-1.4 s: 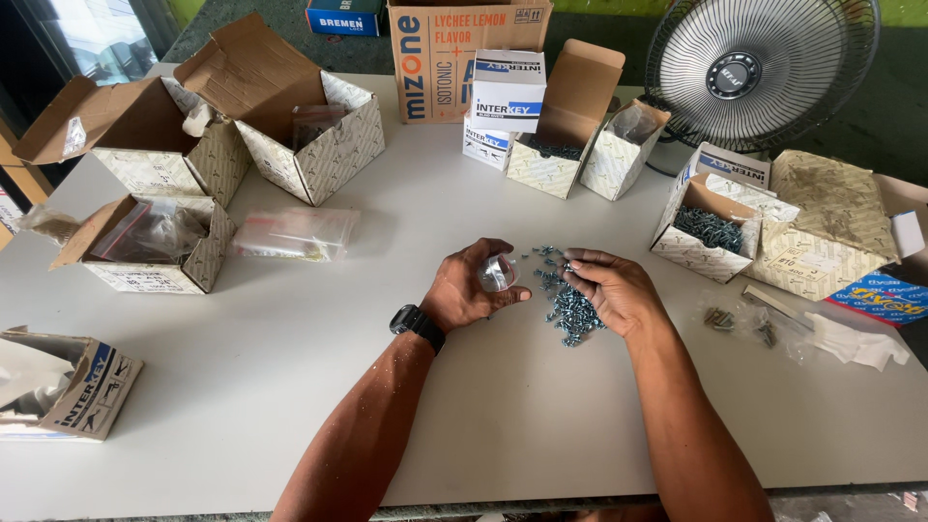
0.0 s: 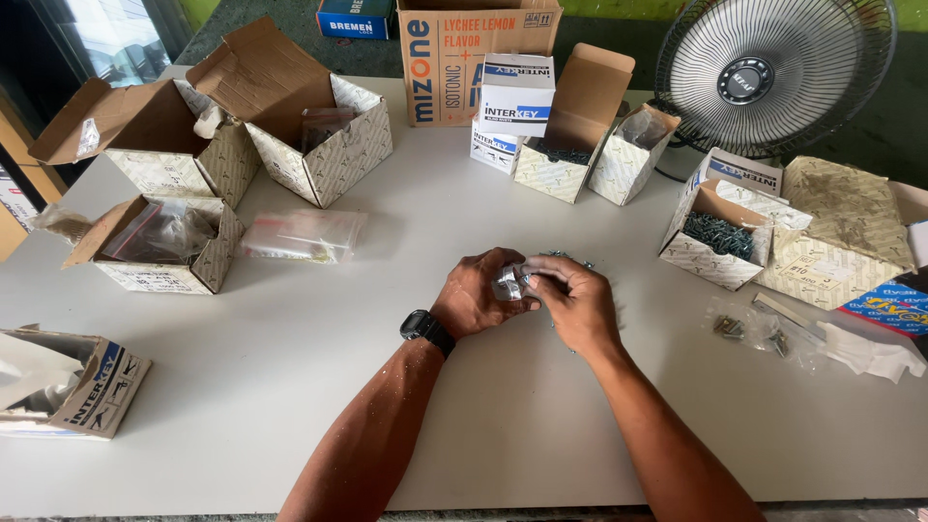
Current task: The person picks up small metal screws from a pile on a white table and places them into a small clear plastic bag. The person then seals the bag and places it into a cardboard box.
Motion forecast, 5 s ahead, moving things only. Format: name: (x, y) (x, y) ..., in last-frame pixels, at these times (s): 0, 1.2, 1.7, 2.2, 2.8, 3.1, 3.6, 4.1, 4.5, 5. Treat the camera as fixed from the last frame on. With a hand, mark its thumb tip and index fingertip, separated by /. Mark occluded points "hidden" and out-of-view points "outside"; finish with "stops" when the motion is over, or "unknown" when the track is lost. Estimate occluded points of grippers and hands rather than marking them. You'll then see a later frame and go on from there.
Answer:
small clear plastic bag: (509, 284) (505, 278) (503, 274) (491, 258) (444, 254) (493, 261) (498, 270) (508, 280) stops
left hand: (537, 305)/(523, 260) (524, 299)/(515, 260) (532, 296)/(517, 256) (523, 275)/(501, 241) (446, 218)/(440, 207) (529, 287)/(509, 245) (531, 295)/(515, 251) (534, 300)/(524, 256) stops
right hand: (533, 281)/(527, 261) (515, 277)/(509, 257) (533, 261)/(537, 248) (532, 286)/(534, 275) (557, 294)/(552, 285) (557, 290)/(553, 285) (564, 281)/(558, 274) (533, 272)/(532, 260) (538, 276)/(530, 258) (534, 276)/(536, 252)

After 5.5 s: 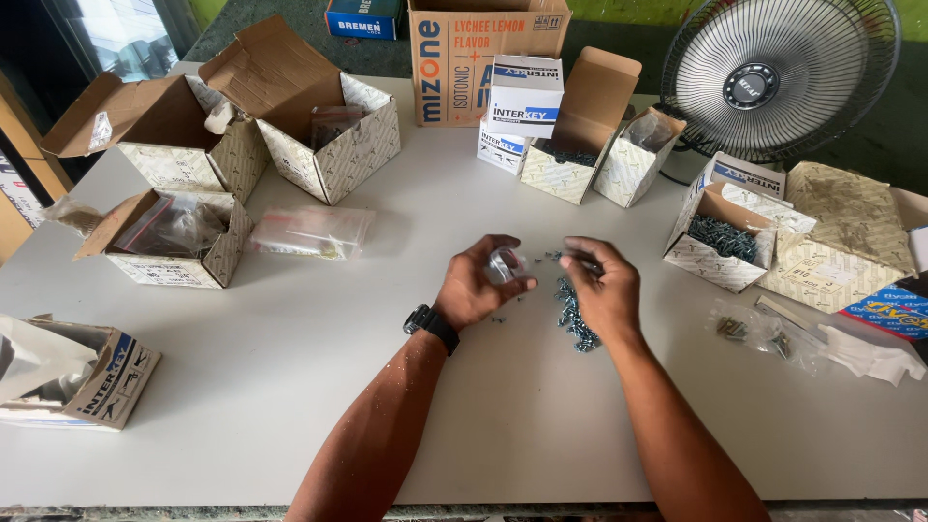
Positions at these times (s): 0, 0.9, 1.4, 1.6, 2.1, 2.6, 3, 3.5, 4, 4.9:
small clear plastic bag: (505, 265) (494, 255) (504, 267) (510, 274) (515, 279) (515, 280) (512, 281) (480, 247) (496, 258) (517, 279)
left hand: (537, 286)/(522, 249) (527, 268)/(505, 234) (528, 285)/(518, 250) (528, 292)/(521, 254) (531, 298)/(526, 259) (533, 300)/(528, 261) (533, 297)/(527, 259) (510, 253)/(493, 229) (526, 274)/(508, 240) (539, 300)/(528, 260)
right hand: (566, 259)/(569, 238) (521, 315)/(511, 308) (542, 301)/(535, 291) (549, 282)/(548, 270) (537, 274)/(538, 261) (537, 275)/(537, 258) (529, 276)/(530, 258) (512, 319)/(526, 268) (551, 309)/(545, 304) (546, 271)/(552, 258)

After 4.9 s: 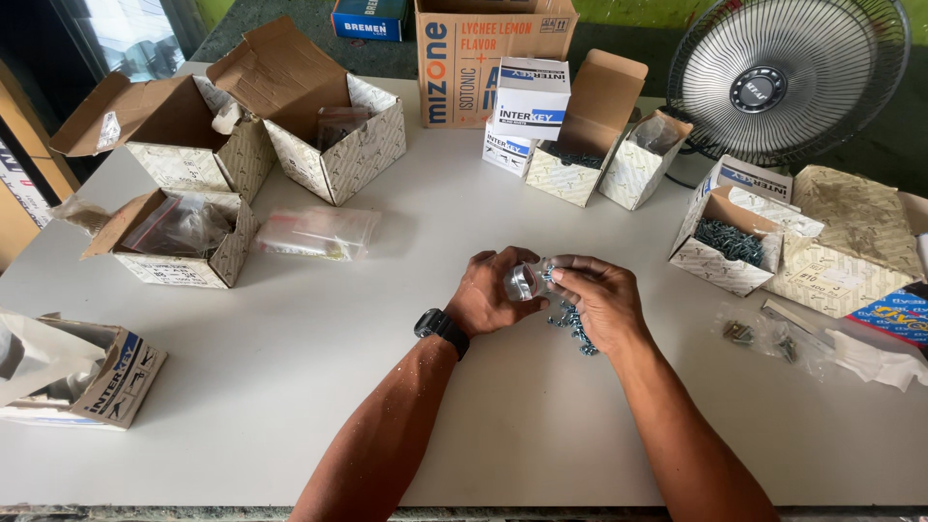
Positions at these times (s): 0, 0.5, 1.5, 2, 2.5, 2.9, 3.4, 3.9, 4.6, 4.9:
small clear plastic bag: (523, 281) (523, 281) (522, 280) (452, 258) (514, 278) (521, 286) (521, 284) (516, 279) (503, 261) (510, 269)
left hand: (545, 302)/(534, 262) (544, 303)/(535, 264) (546, 303)/(535, 261) (445, 215)/(445, 215) (539, 298)/(531, 254) (539, 305)/(536, 262) (539, 304)/(535, 262) (540, 298)/(531, 254) (537, 279)/(516, 240) (540, 290)/(525, 248)
right hand: (553, 273)/(558, 261) (545, 275)/(547, 262) (543, 274)/(546, 254) (539, 302)/(528, 282) (560, 307)/(556, 309) (560, 292)/(556, 283) (540, 278)/(537, 266) (549, 273)/(546, 259) (572, 308)/(567, 301) (578, 301)/(572, 291)

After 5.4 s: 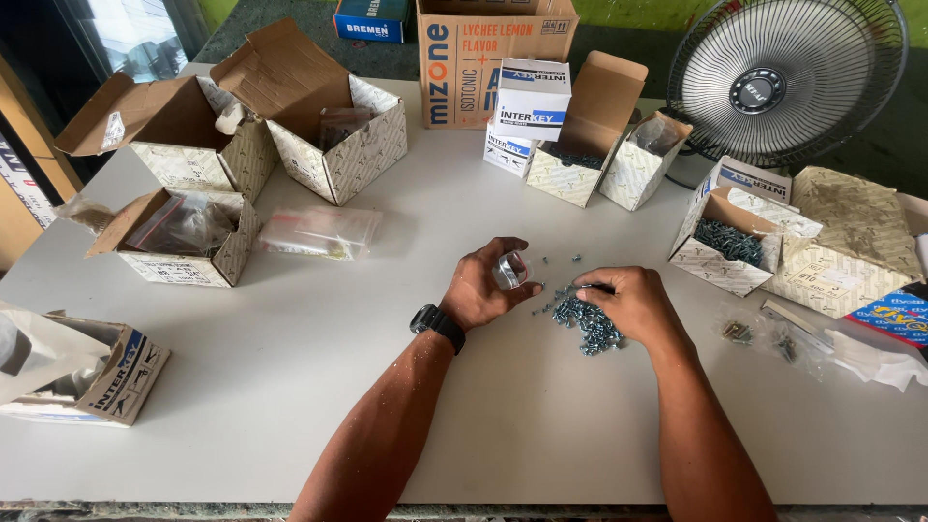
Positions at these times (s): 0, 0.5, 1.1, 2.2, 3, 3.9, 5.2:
right hand: (582, 292)/(575, 281) (583, 267)/(575, 255) (545, 278)/(541, 263) (544, 277)/(550, 239) (539, 270)/(544, 237) (531, 270)/(560, 236) (567, 284)/(568, 272)

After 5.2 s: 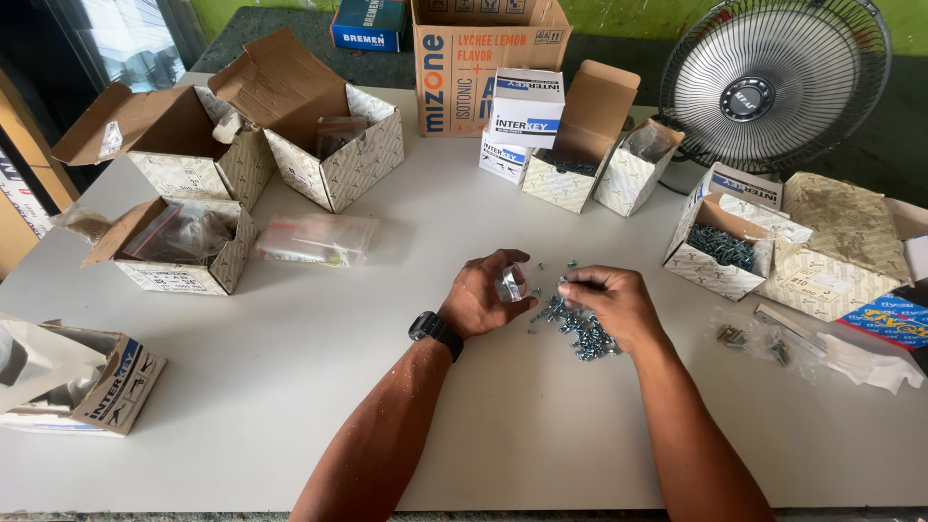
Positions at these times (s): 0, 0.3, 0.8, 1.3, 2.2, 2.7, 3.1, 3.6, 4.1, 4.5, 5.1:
small clear plastic bag: (510, 284) (514, 286) (516, 284) (514, 284) (508, 281) (495, 265) (510, 281) (520, 287) (523, 287) (521, 287) (506, 275)
pinch of small metal screws: (564, 281) (542, 271) (529, 272) hidden hidden hidden hidden hidden hidden hidden hidden
left hand: (535, 303)/(527, 261) (536, 304)/(528, 262) (536, 303)/(528, 261) (537, 302)/(527, 262) (534, 302)/(525, 259) (530, 282)/(509, 245) (536, 301)/(525, 258) (542, 309)/(535, 263) (543, 311)/(534, 264) (544, 310)/(535, 265) (539, 291)/(522, 253)
right hand: (564, 290)/(564, 278) (545, 276)/(548, 263) (534, 274)/(534, 262) (531, 275)/(528, 262) (557, 273)/(560, 252) (553, 313)/(549, 311) (566, 306)/(559, 299) (553, 280)/(557, 266) (541, 280)/(540, 269) (540, 280)/(538, 269) (537, 324)/(540, 286)

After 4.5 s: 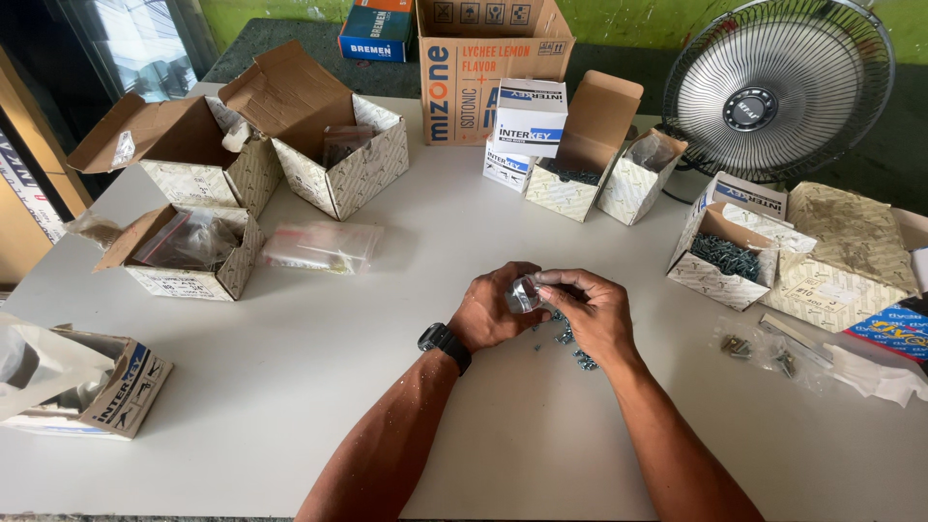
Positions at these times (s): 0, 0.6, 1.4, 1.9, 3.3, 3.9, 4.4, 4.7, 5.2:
small clear plastic bag: (523, 294) (508, 282) (512, 287) (517, 291) (492, 282) (493, 287) (535, 320) (522, 301) (508, 286)
left hand: (545, 317)/(537, 272) (541, 298)/(525, 260) (536, 301)/(520, 262) (541, 310)/(526, 268) (509, 286)/(513, 263) (505, 297)/(518, 264) (548, 321)/(559, 307) (529, 295)/(535, 272) (521, 276)/(533, 276)
right hand: (542, 288)/(540, 276) (538, 331)/(542, 293) (551, 325)/(557, 321) (545, 284)/(540, 272) (537, 288)/(514, 264) (520, 276)/(517, 273) (569, 353)/(564, 332) (570, 341)/(568, 332) (568, 337)/(564, 332)

